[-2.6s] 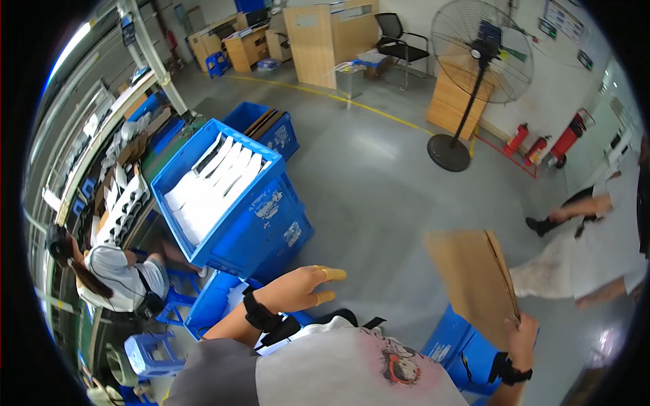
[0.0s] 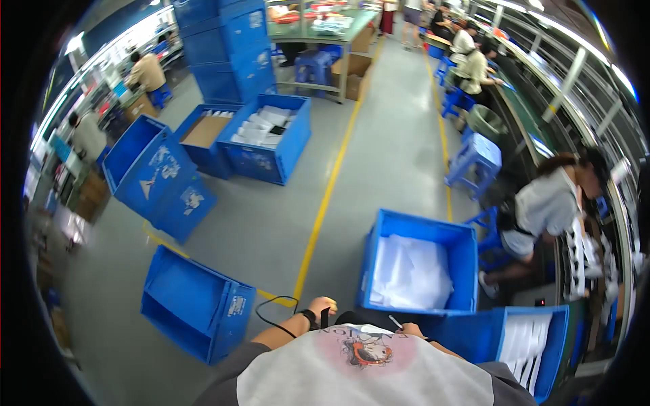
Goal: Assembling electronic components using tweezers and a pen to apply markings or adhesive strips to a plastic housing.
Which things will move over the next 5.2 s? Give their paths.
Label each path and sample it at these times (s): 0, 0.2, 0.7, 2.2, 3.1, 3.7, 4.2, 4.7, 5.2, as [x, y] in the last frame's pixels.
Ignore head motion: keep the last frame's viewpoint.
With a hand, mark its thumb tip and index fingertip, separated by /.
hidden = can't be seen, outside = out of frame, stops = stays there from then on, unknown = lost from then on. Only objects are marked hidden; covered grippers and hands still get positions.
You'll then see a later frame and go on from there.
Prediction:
metal tweezers: [396, 323] [392, 276] [378, 177] [472, 203] [527, 163] [549, 145] [558, 151] [536, 163] [532, 160]
black plastic housing: hidden hidden hidden [571, 181] [571, 181] [571, 181] [571, 181] [571, 181] [575, 165]
left hand: [332, 309]/[334, 311] [295, 276]/[299, 278] [282, 138]/[284, 136] [513, 108]/[516, 109] [562, 123]/[565, 126] [569, 141]/[571, 144] [551, 140]/[552, 144] [576, 167]/[575, 168] [578, 163]/[576, 165]
right hand: [398, 334]/[402, 334] [365, 271]/[370, 272] [379, 183]/[381, 188] [469, 198]/[465, 199] [471, 183]/[467, 185] [548, 144]/[545, 146] [557, 150]/[551, 152] [538, 165]/[535, 163] [533, 162]/[532, 163]

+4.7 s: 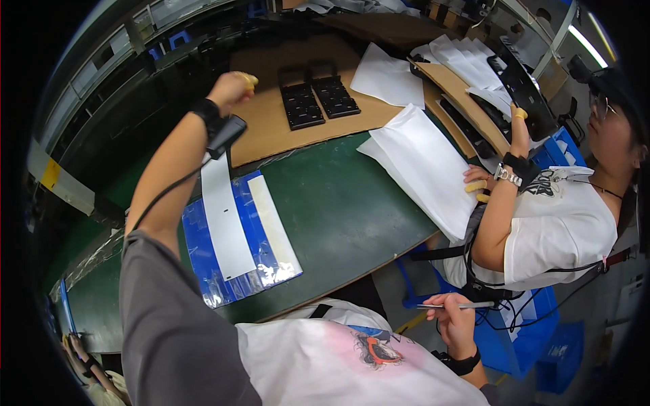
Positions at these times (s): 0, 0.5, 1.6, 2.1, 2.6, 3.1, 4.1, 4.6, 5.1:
metal tweezers: [455, 306] [460, 322] [370, 252] [294, 228] [263, 255] [263, 259] [241, 239] stops
black plastic housing: [300, 100] [260, 79] [121, 253] [154, 221] [164, 233] [160, 235] [198, 236] stops
small black adhesive pad: [227, 277] [227, 277] [227, 277] [227, 277] [227, 277] [228, 280] [206, 266] stops
left hand: [251, 76]/[251, 80] [241, 66]/[240, 78] [101, 250]/[115, 231] [145, 222]/[148, 209] [151, 229]/[155, 217] [147, 234]/[154, 220] [183, 237]/[194, 221] stops
right hand: [449, 295]/[436, 304] [446, 315]/[439, 313] [348, 251]/[340, 244] [275, 233]/[278, 233] [244, 262]/[252, 252] [244, 266]/[250, 257] [226, 246]/[231, 231] stops

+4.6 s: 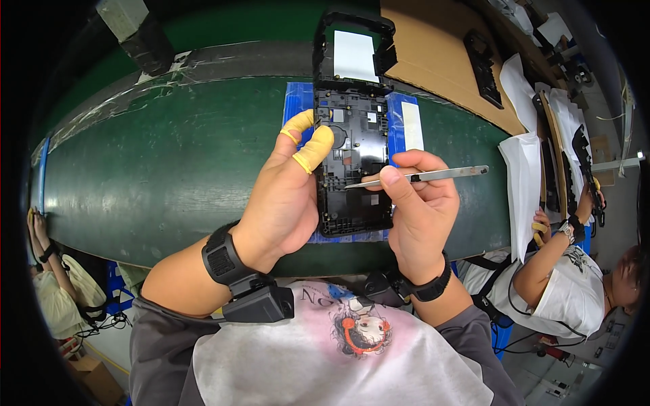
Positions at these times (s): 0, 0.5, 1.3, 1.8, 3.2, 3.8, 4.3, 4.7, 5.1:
metal tweezers: [418, 177] [419, 175] [426, 163] [425, 116] [405, 144] [404, 140] [410, 142] [522, 206] [520, 267]
black plastic housing: [352, 137] [352, 136] [288, 88] [289, 97] [340, 136] [339, 134] [341, 131] [322, 43] hidden
small black adhesive pad: [368, 119] [368, 119] [368, 119] [369, 121] [328, 158] [328, 156] [333, 155] hidden hidden
left hand: [326, 125]/[335, 110] [325, 124]/[333, 108] [243, 77]/[248, 53] [242, 80]/[261, 76] [301, 106]/[322, 93] [301, 101]/[321, 93] [315, 120]/[326, 94] [310, 29]/[325, 29] outside
right hand: [388, 173]/[399, 154] [387, 173]/[395, 152] [405, 157]/[405, 156] [402, 109]/[405, 108] [376, 141]/[382, 123] [373, 135]/[378, 118] [382, 134]/[388, 117] [508, 195]/[510, 186] [518, 264]/[520, 255]

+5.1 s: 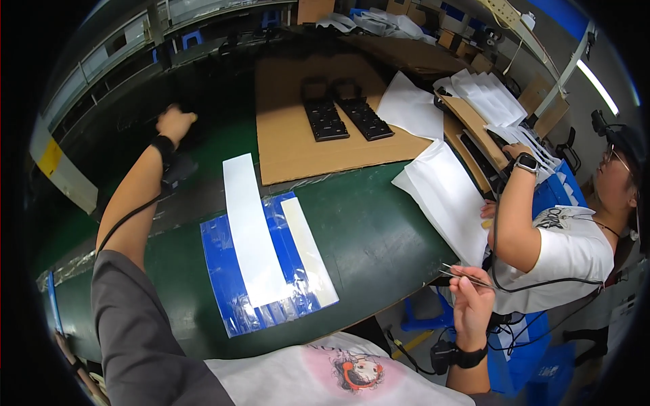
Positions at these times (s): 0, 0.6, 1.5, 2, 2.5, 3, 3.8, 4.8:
metal tweezers: [469, 278] [432, 269] [248, 166] [458, 213] [444, 223] [432, 230] [474, 270] [436, 276]
black plastic housing: [323, 113] [264, 109] [160, 277] stops
white backing paper strip: [252, 233] [252, 233] [259, 235] [300, 294] [141, 364] hidden hidden hidden
left hand: [192, 115]/[182, 110] [254, 98]/[257, 101] [259, 343]/[235, 289] [260, 340]/[240, 285] [151, 396]/[144, 389] [145, 389]/[140, 379] unknown
right hand: [464, 277]/[465, 267] [424, 263]/[409, 263] [247, 197]/[254, 191] [433, 229]/[419, 197] [276, 274]/[265, 249] [401, 285]/[385, 270] [451, 286]/[443, 272] [411, 296]/[402, 289]

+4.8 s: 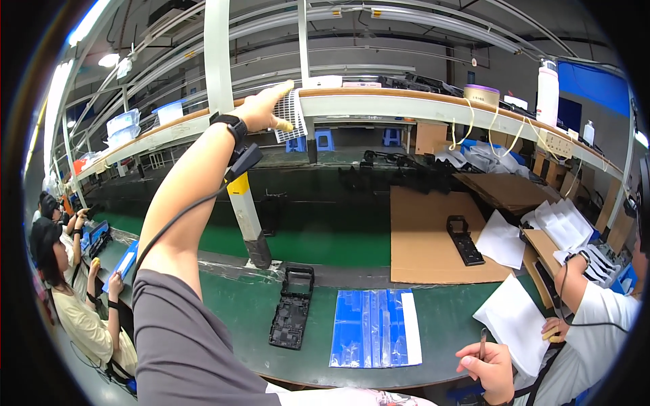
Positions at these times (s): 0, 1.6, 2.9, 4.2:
metal tweezers: [482, 347] [502, 362] [372, 353] [375, 276]
sheet of black adhesive strips: [289, 114] [284, 51] [445, 379] [372, 335]
left hand: [286, 128]/[291, 82] [260, 31]/[262, 31] outside [371, 393]/[383, 379]
right hand: [465, 358]/[461, 353] [486, 371]/[483, 367] [385, 324]/[350, 356] [377, 290]/[384, 286]

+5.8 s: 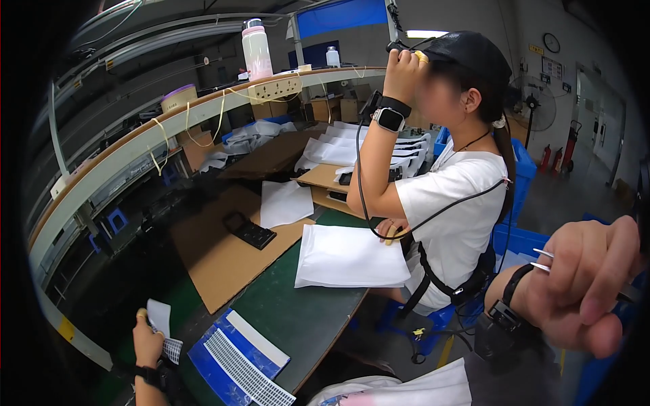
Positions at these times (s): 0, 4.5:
right hand: [606, 316]/[620, 257] [527, 260]/[512, 219]

